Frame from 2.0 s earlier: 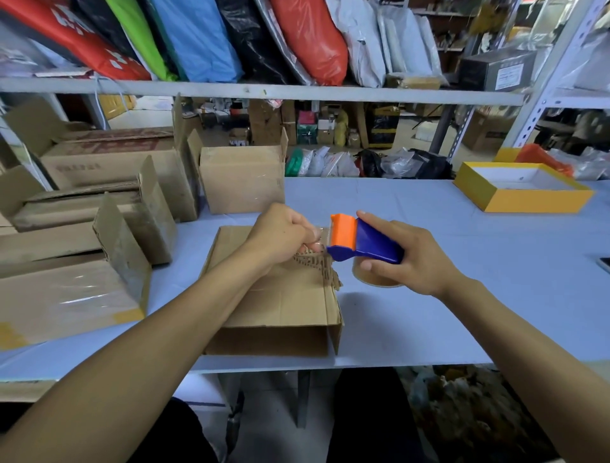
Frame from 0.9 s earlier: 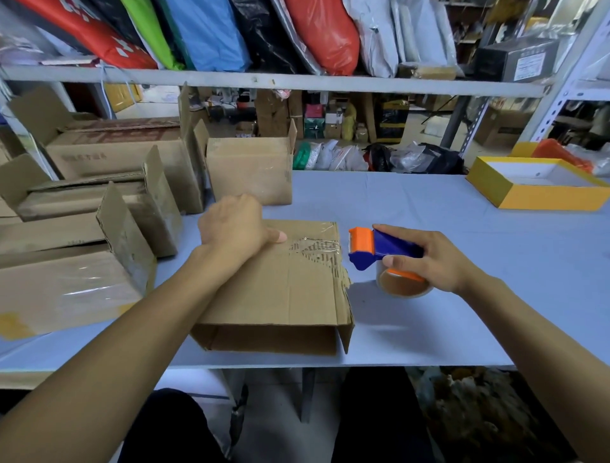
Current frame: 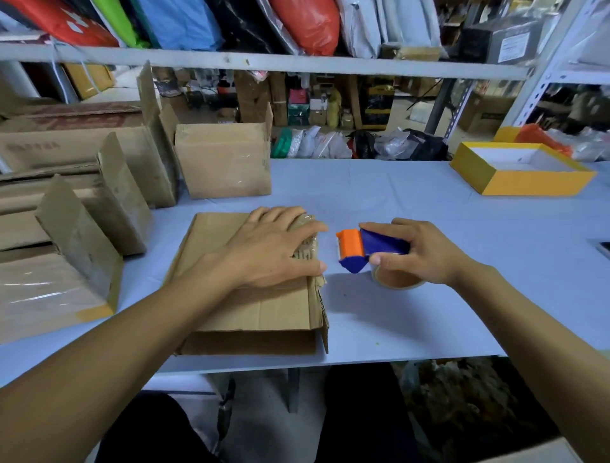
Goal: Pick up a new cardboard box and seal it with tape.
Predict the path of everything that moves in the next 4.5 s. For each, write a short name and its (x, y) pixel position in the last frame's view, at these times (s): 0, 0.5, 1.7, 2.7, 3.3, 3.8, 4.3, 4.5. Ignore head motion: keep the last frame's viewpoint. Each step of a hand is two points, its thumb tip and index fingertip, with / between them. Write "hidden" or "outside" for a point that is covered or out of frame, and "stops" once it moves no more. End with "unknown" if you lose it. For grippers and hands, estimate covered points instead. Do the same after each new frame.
small brown cardboard box: (250, 282) (250, 283) (234, 268) (242, 246) stops
blue and orange tape dispenser: (376, 252) (365, 259) (381, 250) stops
left hand: (323, 263)/(327, 225) (321, 264)/(318, 256) (305, 272)/(305, 220) (275, 273)/(268, 240) (296, 261)/(270, 239) (285, 251)/(280, 246) (270, 271)/(275, 240) (286, 288)/(283, 218)
right hand: (373, 252)/(362, 224) (343, 254)/(338, 230) (336, 254)/(307, 227) (287, 255)/(292, 239) (284, 259)/(295, 242) (294, 247)/(290, 246) (297, 273)/(296, 241) (298, 263)/(300, 240)

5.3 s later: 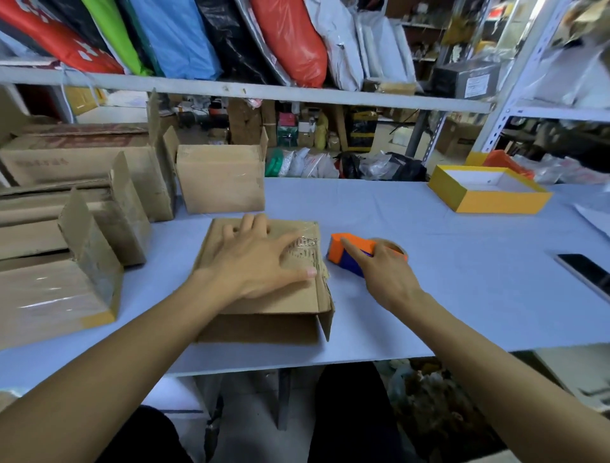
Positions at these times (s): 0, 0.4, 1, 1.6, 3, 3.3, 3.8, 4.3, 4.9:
small brown cardboard box: (264, 279) (261, 288) (258, 287) (258, 287) (258, 287) (253, 288) stops
blue and orange tape dispenser: (364, 255) (370, 249) (354, 243) (349, 242) (350, 266) (349, 271) (369, 271) (351, 273) (349, 271)
left hand: (314, 269)/(304, 230) (296, 238)/(298, 239) (316, 223)/(325, 233) (321, 228)/(322, 239) (246, 255)/(222, 267) (293, 260)/(302, 260) (320, 274)/(315, 249) (316, 273)/(314, 273) (314, 273)/(311, 275)
right hand: (370, 267)/(346, 234) (357, 261)/(371, 220) (346, 253)/(353, 206) (344, 253)/(348, 206) (345, 267)/(333, 238) (343, 270)/(330, 239) (363, 274)/(350, 243) (334, 276)/(327, 253) (335, 281)/(329, 250)

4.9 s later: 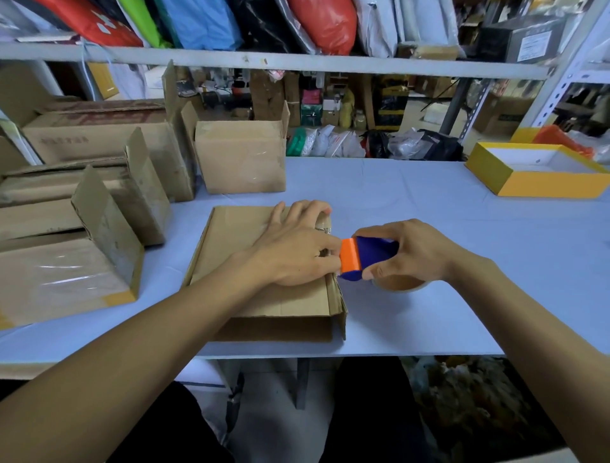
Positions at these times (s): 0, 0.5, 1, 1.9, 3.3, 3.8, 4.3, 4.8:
small brown cardboard box: (267, 273) (268, 274) (267, 273) (263, 272) (239, 253) (238, 251) (257, 265) (265, 263)
blue and orange tape dispenser: (376, 259) (382, 267) (384, 263) (393, 257) (371, 252) (371, 252) (367, 247) (380, 248)
left hand: (337, 260)/(333, 262) (337, 258)/(334, 263) (337, 259)/(334, 264) (332, 257)/(330, 264) (252, 281)/(256, 232) (243, 293)/(256, 234) (266, 343)/(291, 245) (282, 278)/(328, 237)
right hand: (359, 270)/(353, 235) (359, 272)/(355, 243) (357, 270)/(355, 243) (373, 253)/(372, 230) (255, 265)/(277, 242) (257, 279)/(280, 242) (342, 248)/(346, 214) (378, 272)/(369, 226)

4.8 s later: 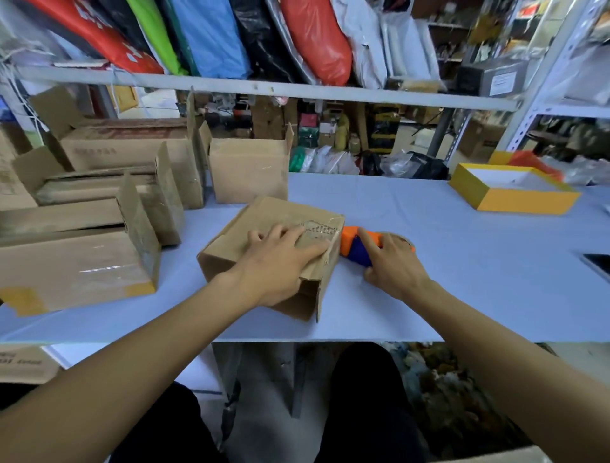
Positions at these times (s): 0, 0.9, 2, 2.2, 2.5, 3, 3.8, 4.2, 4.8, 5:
small brown cardboard box: (274, 256) (284, 255) (293, 257) (293, 257) (293, 257) (298, 256) (294, 256) (295, 256) (293, 256) (290, 256)
blue and orange tape dispenser: (372, 248) (394, 230) (387, 243) (393, 241) (390, 248) (386, 252) (404, 258) (391, 262) (393, 267) (407, 240)
left hand: (288, 269)/(328, 236) (343, 238)/(333, 241) (296, 233)/(292, 241) (292, 226)/(287, 239) (288, 235)/(281, 247) (345, 244)/(342, 240) (356, 256)/(361, 241) (356, 256)/(355, 259) (355, 255)/(351, 259) (349, 255)/(346, 262)
right hand: (371, 270)/(362, 231) (401, 245)/(389, 211) (381, 247)/(376, 219) (386, 245)/(382, 217) (382, 251)/(377, 228) (378, 255)/(373, 236) (401, 255)/(392, 239) (381, 263)/(374, 244) (370, 263)/(382, 259) (398, 243)/(404, 229)

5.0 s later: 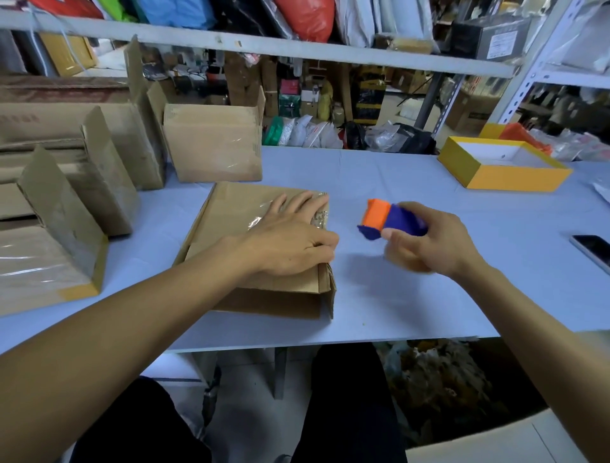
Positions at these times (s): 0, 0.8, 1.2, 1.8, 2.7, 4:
small brown cardboard box: (259, 250) (258, 231) (243, 236) (237, 235) (236, 227) (233, 199)
blue and orange tape dispenser: (396, 229) (379, 236) stops
left hand: (329, 248)/(326, 255) (261, 255)/(267, 229) (239, 261)/(237, 229) (232, 255)/(231, 241) (251, 243)/(259, 224) (214, 209)/(171, 182)
right hand: (386, 231)/(392, 215) (294, 239)/(308, 222) (250, 250)/(260, 231) (247, 239)/(247, 235) (268, 240)/(265, 227) (278, 212)/(282, 174)

